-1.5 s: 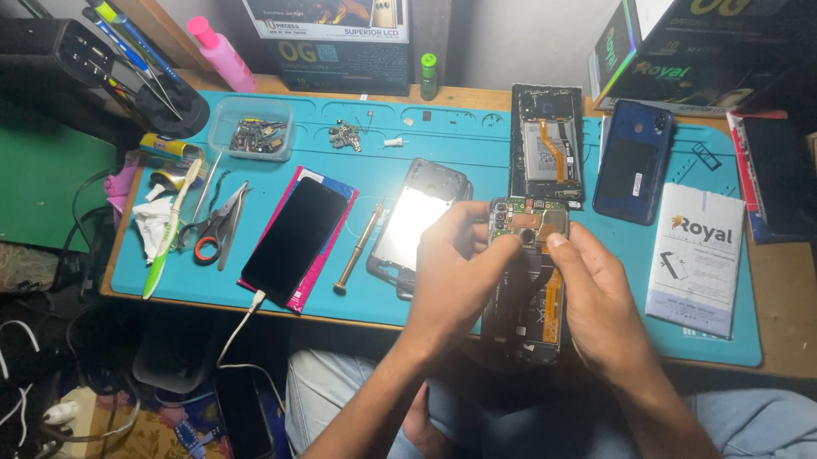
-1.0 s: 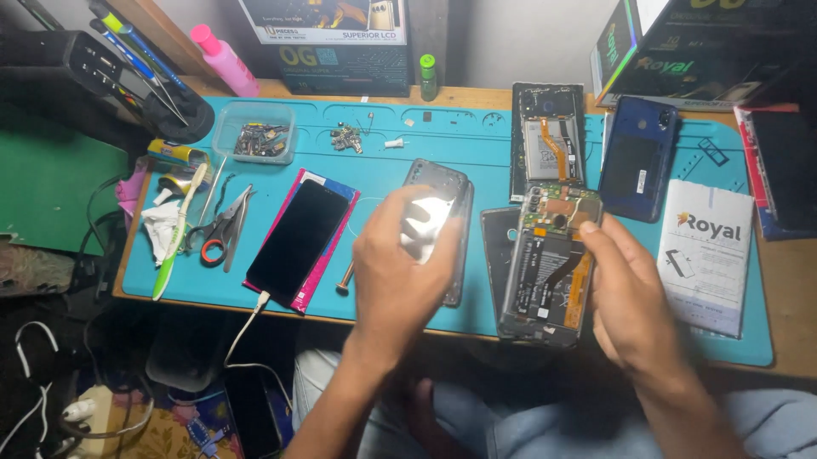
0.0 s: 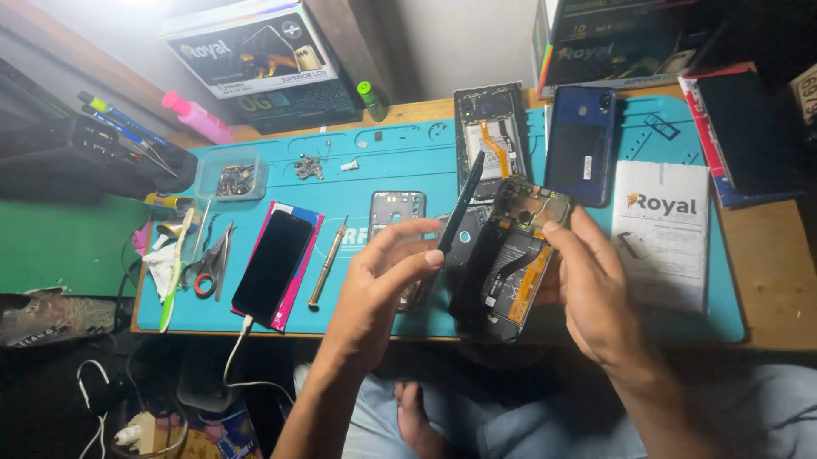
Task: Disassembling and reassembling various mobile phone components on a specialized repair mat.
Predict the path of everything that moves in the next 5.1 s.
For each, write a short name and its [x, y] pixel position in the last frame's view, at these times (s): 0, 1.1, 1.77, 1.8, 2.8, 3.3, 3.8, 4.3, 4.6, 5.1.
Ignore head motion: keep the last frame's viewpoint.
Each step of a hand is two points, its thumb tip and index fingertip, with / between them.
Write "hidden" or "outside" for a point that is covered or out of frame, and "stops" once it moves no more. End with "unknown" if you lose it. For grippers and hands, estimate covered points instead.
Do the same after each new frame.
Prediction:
black smartphone under repair: [513, 259] [510, 260] [515, 251] [515, 251] [540, 247] [515, 285] [512, 296] [566, 230] [573, 221] [581, 221]
dark phone rear frame with shiny plate: [460, 210] [502, 244] [511, 243] [511, 243] [540, 247] [515, 285] [512, 296] [566, 230] [573, 221] [581, 222]
left hand: [441, 259]/[436, 225] [512, 293]/[478, 229] [523, 296]/[486, 218] [524, 296]/[485, 220] [476, 246]/[480, 247] [493, 187]/[482, 228] [534, 201]/[524, 223] [506, 264]/[511, 297] [551, 290]/[549, 320] [492, 257]/[517, 288]
right hand: [546, 222]/[555, 197] [549, 239]/[527, 192] [549, 228]/[531, 208] [544, 226]/[527, 205] [559, 223]/[557, 181] [527, 258]/[507, 202] [515, 264]/[486, 236] [584, 212]/[574, 185] [596, 206]/[585, 184] [602, 205]/[591, 183]

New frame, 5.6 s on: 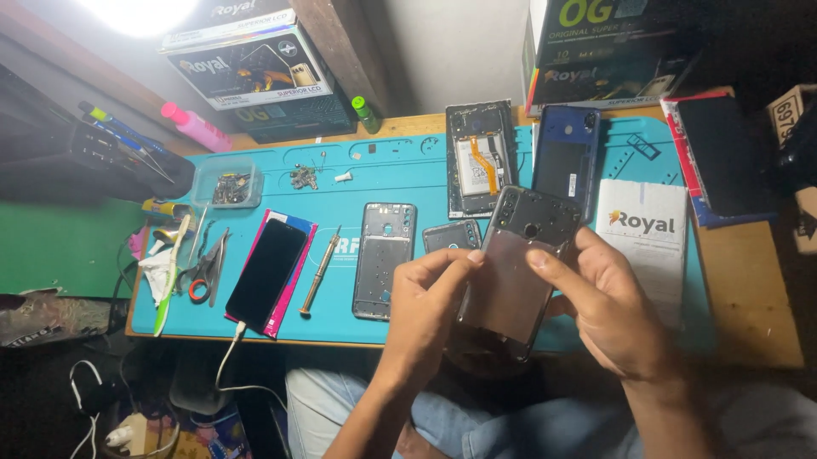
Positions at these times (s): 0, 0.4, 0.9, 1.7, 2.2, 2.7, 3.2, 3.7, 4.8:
black smartphone under repair: [517, 274] [508, 272] [510, 260] [486, 264] [484, 305] [453, 251] [463, 235] [476, 220] [449, 218]
dark phone rear frame with shiny plate: [517, 274] [508, 272] [510, 260] [486, 264] [484, 305] hidden hidden hidden hidden
left hand: [476, 256]/[490, 270] [496, 230]/[493, 244] [506, 207]/[499, 219] [429, 194]/[448, 219] [430, 292]/[430, 272] [417, 246]/[416, 232] [428, 230]/[424, 218] [429, 232]/[419, 229] [390, 195]/[398, 182]
right hand: [534, 253]/[523, 234] [523, 248]/[504, 219] [524, 237]/[507, 217] [491, 246]/[504, 201] [474, 279]/[438, 264] [484, 260]/[486, 236] [512, 231]/[521, 216] [514, 229]/[546, 191] [457, 263]/[477, 192]

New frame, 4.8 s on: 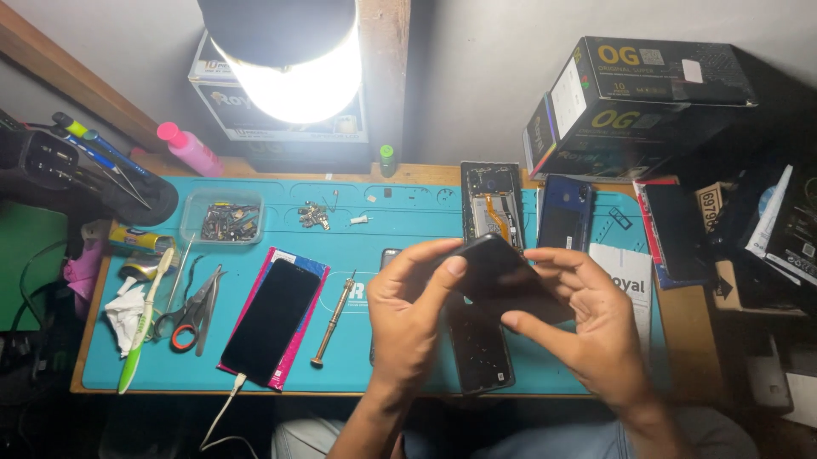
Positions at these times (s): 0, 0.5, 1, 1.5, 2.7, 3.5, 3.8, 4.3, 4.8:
black smartphone under repair: [507, 283] [519, 298] [529, 304] [524, 302] [530, 312] [527, 313] [524, 312] [536, 319] [546, 358]
left hand: [460, 260]/[460, 245] [461, 287]/[462, 268] [498, 297]/[496, 281] [496, 295]/[497, 283] [491, 297]/[500, 295] [490, 308]/[492, 311] [483, 308]/[485, 312] [488, 312]/[505, 296] [509, 319]/[525, 302]
right hand: [504, 320]/[524, 257] [523, 305]/[528, 285] [516, 314]/[533, 292] [520, 314]/[541, 281] [511, 302]/[524, 244] [508, 308]/[516, 240] [505, 306]/[515, 252] [520, 303]/[517, 250] [530, 325]/[506, 276]

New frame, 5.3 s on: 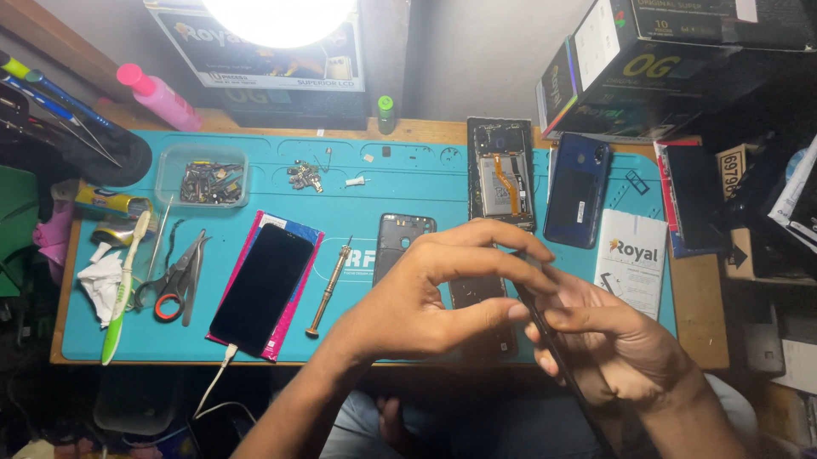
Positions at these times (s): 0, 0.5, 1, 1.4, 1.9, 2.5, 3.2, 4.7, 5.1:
black smartphone under repair: [564, 351] [544, 259] [469, 276] [509, 263] [504, 260] [500, 265] [508, 264] [578, 260] [579, 260]
curved metal tweezers: [92, 143] [92, 143] [92, 143] [92, 143] [92, 143] [98, 136] [104, 130] [556, 250] [568, 242]
left hand: [526, 306]/[549, 293] [340, 280]/[348, 265] [158, 275]/[152, 265] [128, 254]/[140, 255] [65, 186]/[70, 180] [129, 145]/[121, 161] [95, 132]/[110, 127] [558, 260]/[557, 268] [566, 250]/[569, 266]
right hand: [544, 317]/[515, 270] [552, 245]/[533, 225] [477, 268]/[475, 243] [526, 250]/[527, 232] [524, 243]/[526, 227] [526, 246]/[531, 222] [522, 253]/[531, 230] [600, 266]/[620, 241] [604, 267]/[622, 243]

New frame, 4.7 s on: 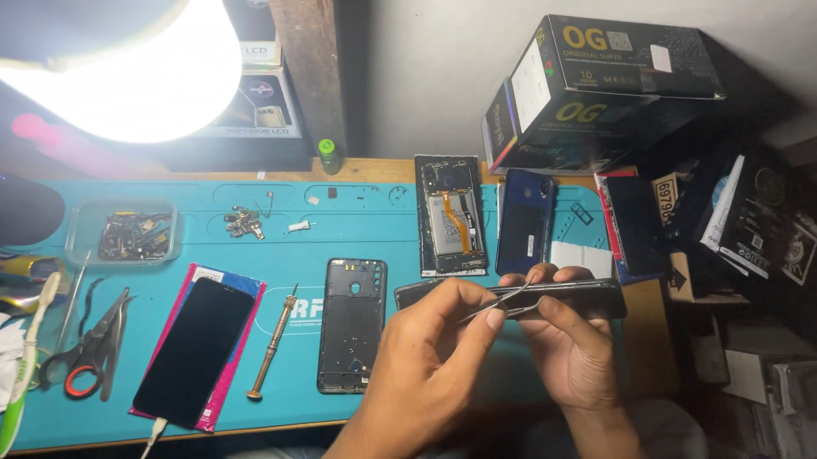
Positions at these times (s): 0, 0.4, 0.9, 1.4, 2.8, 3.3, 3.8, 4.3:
black smartphone under repair: [523, 301] [525, 300] [527, 303] [537, 302] [561, 318] [562, 317] [567, 302] [532, 343]
curved metal tweezers: [492, 306] [503, 295] [507, 301] [508, 303] [521, 329] [524, 335] [425, 309] [276, 290]
left hand: [496, 312]/[498, 318] [505, 300]/[510, 315] [507, 307]/[508, 318] [504, 313]/[504, 318] [511, 339]/[512, 332] [510, 349]/[512, 344] [409, 331]/[411, 316] [398, 302]/[397, 272]
right hand: [544, 306]/[561, 281] [549, 307]/[564, 283] [552, 313]/[565, 289] [551, 313]/[561, 288] [550, 326]/[568, 303] [555, 325]/[564, 303] [577, 298]/[588, 276] [547, 334]/[549, 309]

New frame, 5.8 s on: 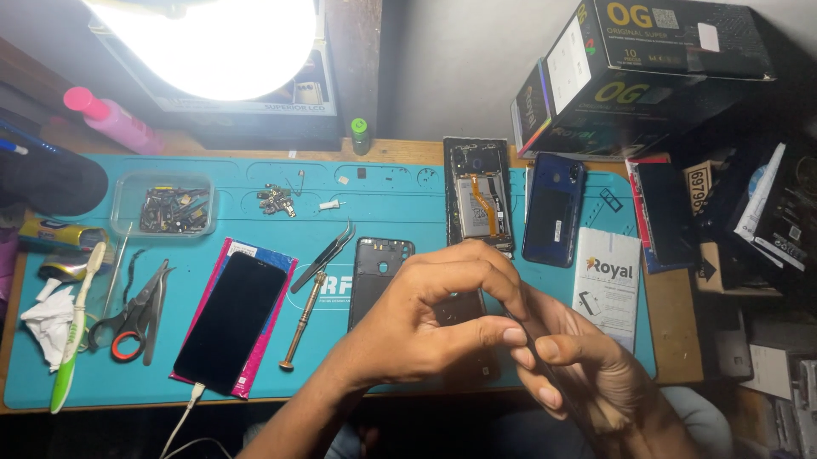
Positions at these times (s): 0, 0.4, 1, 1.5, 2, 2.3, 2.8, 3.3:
black smartphone under repair: [551, 372] [574, 300] [537, 326] [533, 348] [534, 357] [541, 370] [542, 370] [541, 382]
left hand: [523, 329]/[515, 322] [509, 318]/[515, 292] [546, 375]/[548, 352] [512, 336]/[519, 295] [506, 342]/[513, 316] [516, 350]/[522, 324] [486, 314]/[513, 296] [492, 334]/[508, 330]
right hand: [533, 351]/[490, 296] [574, 284]/[565, 253] [521, 308]/[491, 251] [518, 322]/[482, 247] [520, 334]/[484, 262] [527, 345]/[480, 268] [546, 372]/[472, 281] [550, 389]/[458, 311]

